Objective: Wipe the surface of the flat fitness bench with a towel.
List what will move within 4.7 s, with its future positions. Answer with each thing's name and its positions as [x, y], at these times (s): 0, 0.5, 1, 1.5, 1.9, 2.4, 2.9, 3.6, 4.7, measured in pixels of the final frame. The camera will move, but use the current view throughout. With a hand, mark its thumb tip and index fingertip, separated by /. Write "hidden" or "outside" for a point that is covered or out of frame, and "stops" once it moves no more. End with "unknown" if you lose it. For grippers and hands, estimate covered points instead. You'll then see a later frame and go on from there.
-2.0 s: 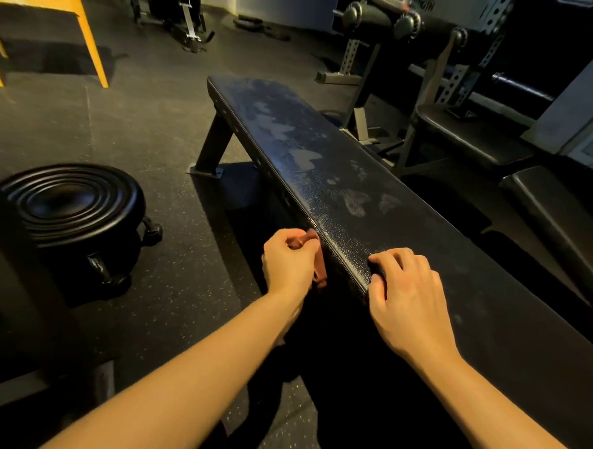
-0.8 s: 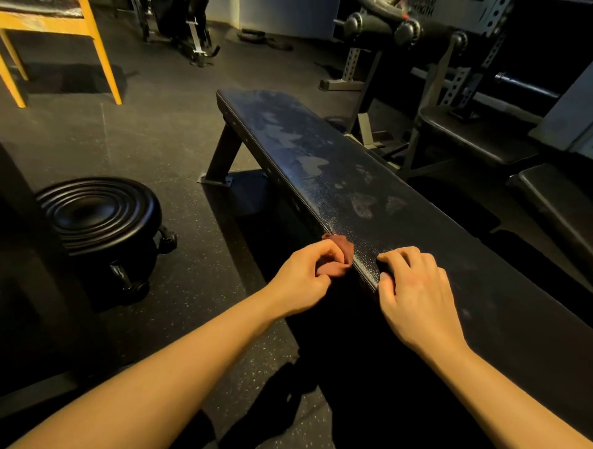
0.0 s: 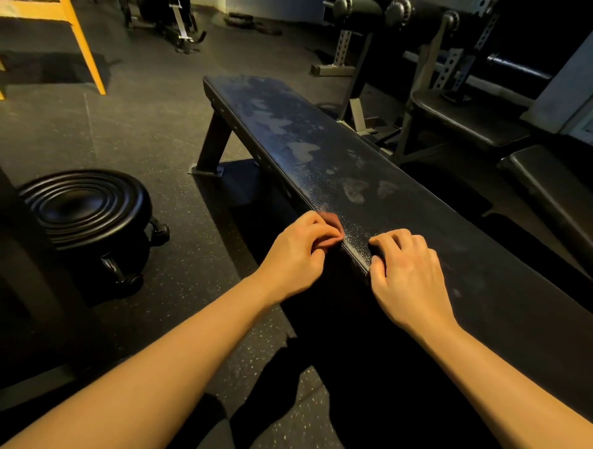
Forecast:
small reddish-brown towel: [330, 228] [302, 207] [361, 302] [361, 297] [367, 304] [332, 235] [333, 241] [320, 223] [314, 313]
left hand: [318, 246]/[340, 236] [305, 213]/[299, 192] [367, 305]/[366, 288] [359, 284]/[357, 279] [364, 291]/[365, 284] [330, 222]/[329, 221] [327, 219]/[328, 224] [315, 202]/[313, 205] [318, 289]/[311, 289]
right hand: [376, 256]/[374, 246] [381, 254]/[374, 245] [390, 251]/[372, 242] [395, 257]/[370, 241] [391, 252]/[371, 240] [385, 255]/[369, 233] [385, 255]/[370, 234] [383, 254]/[369, 235] [381, 257]/[371, 239]

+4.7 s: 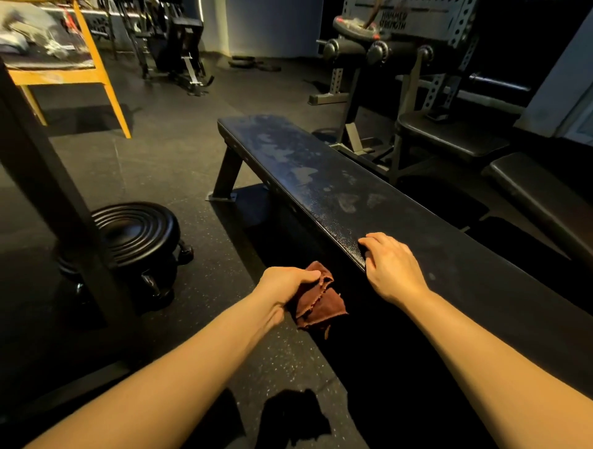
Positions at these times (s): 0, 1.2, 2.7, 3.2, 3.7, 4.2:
small reddish-brown towel: [319, 298] [343, 322] [279, 239] [286, 204] [271, 222] [311, 237]
left hand: [320, 279]/[315, 281] [348, 291]/[348, 285] [291, 225]/[299, 231] [284, 204]/[279, 185] [254, 211]/[262, 212] [303, 229]/[304, 223]
right hand: [369, 252]/[361, 240] [357, 289]/[362, 283] [283, 223]/[279, 209] [290, 196]/[290, 196] [313, 179]/[311, 181] [315, 197]/[314, 189]

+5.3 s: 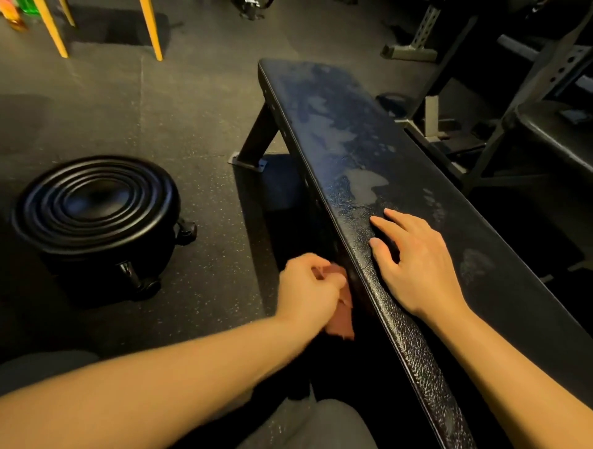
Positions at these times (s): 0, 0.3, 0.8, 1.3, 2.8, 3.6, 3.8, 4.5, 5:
small reddish-brown towel: [339, 301] [342, 294] [319, 234] [341, 275] [314, 219] [298, 181] [307, 210] [308, 214] [299, 191]
left hand: [337, 270]/[336, 267] [340, 266]/[338, 262] [318, 219]/[318, 215] [337, 255]/[334, 252] [316, 219]/[322, 212] [295, 165]/[297, 160] [305, 193]/[309, 183] [307, 197]/[311, 191] [298, 182]/[302, 175]
right hand: [376, 238]/[375, 218] [376, 238]/[375, 219] [376, 236]/[374, 217] [375, 237]/[373, 217] [356, 203]/[356, 188] stops

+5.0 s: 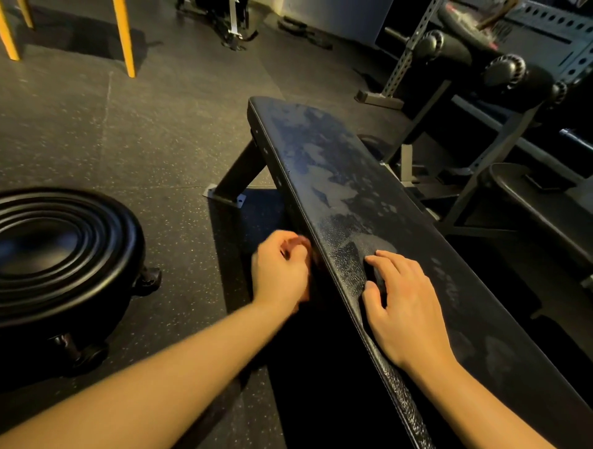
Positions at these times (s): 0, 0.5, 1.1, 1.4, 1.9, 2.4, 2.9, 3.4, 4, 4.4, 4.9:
small reddish-brown towel: [300, 256] [298, 250] [316, 280] [301, 259] [299, 231] [286, 240] [325, 292] [386, 443] [391, 448] [353, 386] [353, 365]
left hand: [298, 245]/[305, 239] [294, 233]/[300, 228] [309, 260]/[317, 254] [300, 241]/[303, 239] [297, 237]/[298, 221] [282, 242]/[279, 226] [329, 311]/[328, 293] outside/[387, 441] outside/[395, 447] [355, 382]/[358, 378] [353, 366]/[365, 360]

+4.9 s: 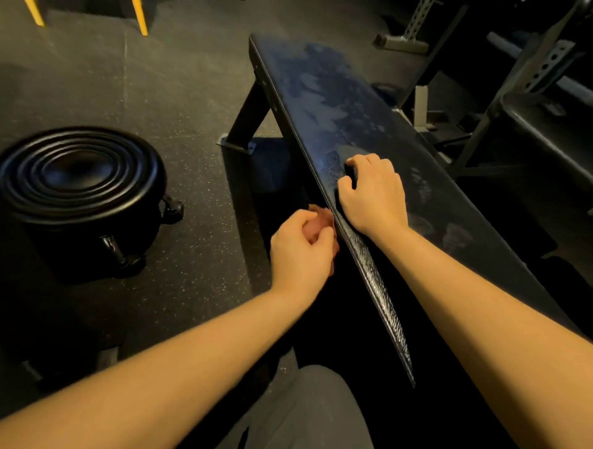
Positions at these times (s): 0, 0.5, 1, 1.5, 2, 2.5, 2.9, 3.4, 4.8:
small reddish-brown towel: [322, 230] [328, 240] [321, 223] [309, 235] [265, 165] [265, 112] [274, 126] [268, 107] [254, 64]
left hand: [323, 232]/[330, 225] [335, 247]/[342, 242] [324, 228]/[332, 220] [317, 225]/[318, 222] [261, 164]/[269, 156] [262, 107]/[264, 97] [276, 122]/[275, 111] [268, 97]/[267, 89] [253, 58]/[254, 53]
right hand: [348, 175]/[351, 169] [347, 176]/[349, 165] [346, 176]/[347, 166] [346, 177]/[348, 165] [338, 138]/[342, 143] [290, 79]/[284, 66] [278, 70]/[275, 61] [278, 71]/[274, 62] [278, 75]/[276, 67]

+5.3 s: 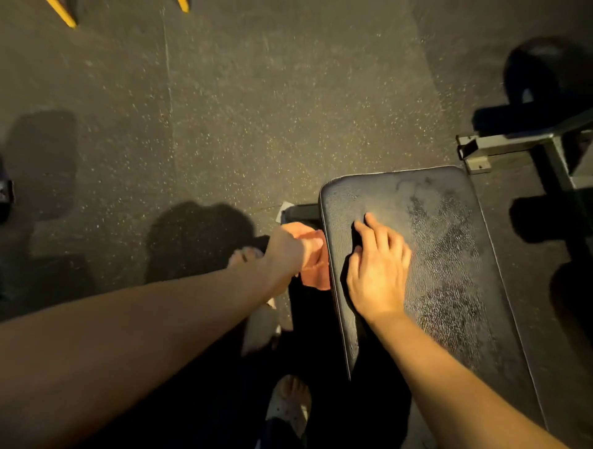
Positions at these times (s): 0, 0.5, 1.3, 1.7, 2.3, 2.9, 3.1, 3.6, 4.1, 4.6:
small reddish-brown towel: [311, 256] [315, 264] [312, 254] [309, 251] [314, 292] [313, 262] [321, 333] [316, 315] [320, 321] [315, 302]
left hand: [314, 244]/[317, 238] [317, 253]/[319, 242] [316, 238]/[316, 234] [317, 232]/[316, 230] [321, 263]/[319, 262] [319, 254]/[319, 252] [328, 326]/[331, 327] [325, 308]/[327, 308] [328, 301]/[329, 299] [323, 282]/[324, 279]
right hand: [358, 254]/[357, 226] [354, 243]/[358, 224] [366, 203]/[379, 203] [360, 239]/[382, 217] [377, 285]/[390, 265] [377, 290]/[392, 270] [390, 326]/[412, 310] [392, 326]/[404, 315] [390, 327]/[401, 317] [391, 324]/[399, 320]

